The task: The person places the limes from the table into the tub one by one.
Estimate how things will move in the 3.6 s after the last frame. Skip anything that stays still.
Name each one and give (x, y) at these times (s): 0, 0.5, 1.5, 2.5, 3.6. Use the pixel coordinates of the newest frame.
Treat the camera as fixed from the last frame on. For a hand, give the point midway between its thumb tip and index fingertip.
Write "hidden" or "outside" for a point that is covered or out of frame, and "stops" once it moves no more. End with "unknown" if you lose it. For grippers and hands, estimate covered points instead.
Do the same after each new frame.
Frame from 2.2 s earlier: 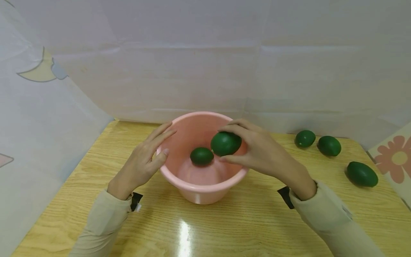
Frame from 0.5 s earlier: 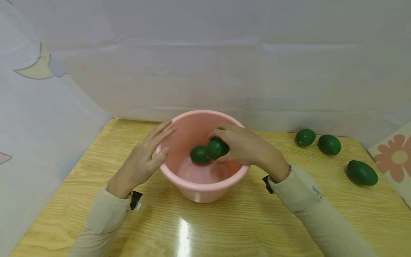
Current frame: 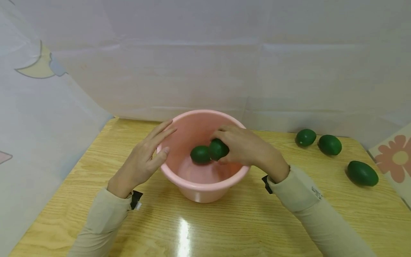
dark green lime: (218, 149) (218, 149) (185, 164) stops
right hand: (219, 153) (218, 151) (213, 146) (220, 136) (248, 126)

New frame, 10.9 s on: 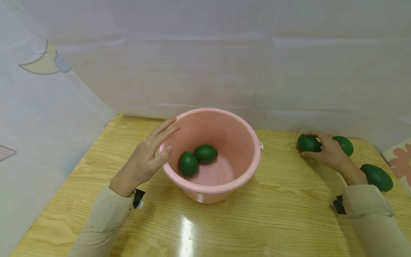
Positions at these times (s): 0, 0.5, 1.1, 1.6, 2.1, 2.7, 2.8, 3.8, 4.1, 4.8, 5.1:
dark green lime: (308, 144) (307, 144) (306, 144) (305, 143) (302, 143) (297, 141) (296, 141) (285, 138) (280, 136) (265, 133) (257, 134)
right hand: (309, 144) (307, 145) (307, 145) (306, 145) (302, 145) (299, 144) (298, 144) (288, 141) (283, 140) (268, 139) (260, 139)

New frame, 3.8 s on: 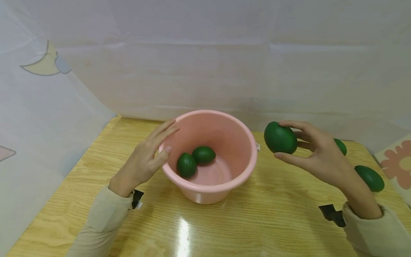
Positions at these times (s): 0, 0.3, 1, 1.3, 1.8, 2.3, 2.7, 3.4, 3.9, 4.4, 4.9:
dark green lime: (281, 138) (276, 137) (261, 134) (254, 134) (243, 135) (233, 136) (229, 136) (222, 136) (220, 140) (219, 142) (219, 145)
right hand: (284, 142) (279, 141) (265, 139) (257, 139) (244, 140) (234, 141) (229, 141) (221, 141) (218, 145) (217, 147) (218, 150)

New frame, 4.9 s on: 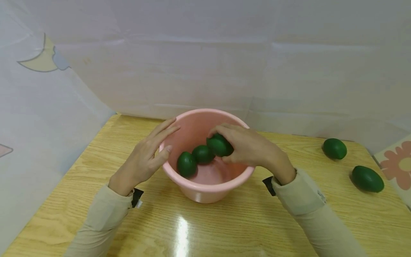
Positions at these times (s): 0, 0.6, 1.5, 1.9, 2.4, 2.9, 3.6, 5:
dark green lime: (220, 145) (220, 145) (222, 177) stops
right hand: (218, 150) (219, 151) (217, 146) (217, 146) (217, 143) (220, 139) (225, 134) (256, 129)

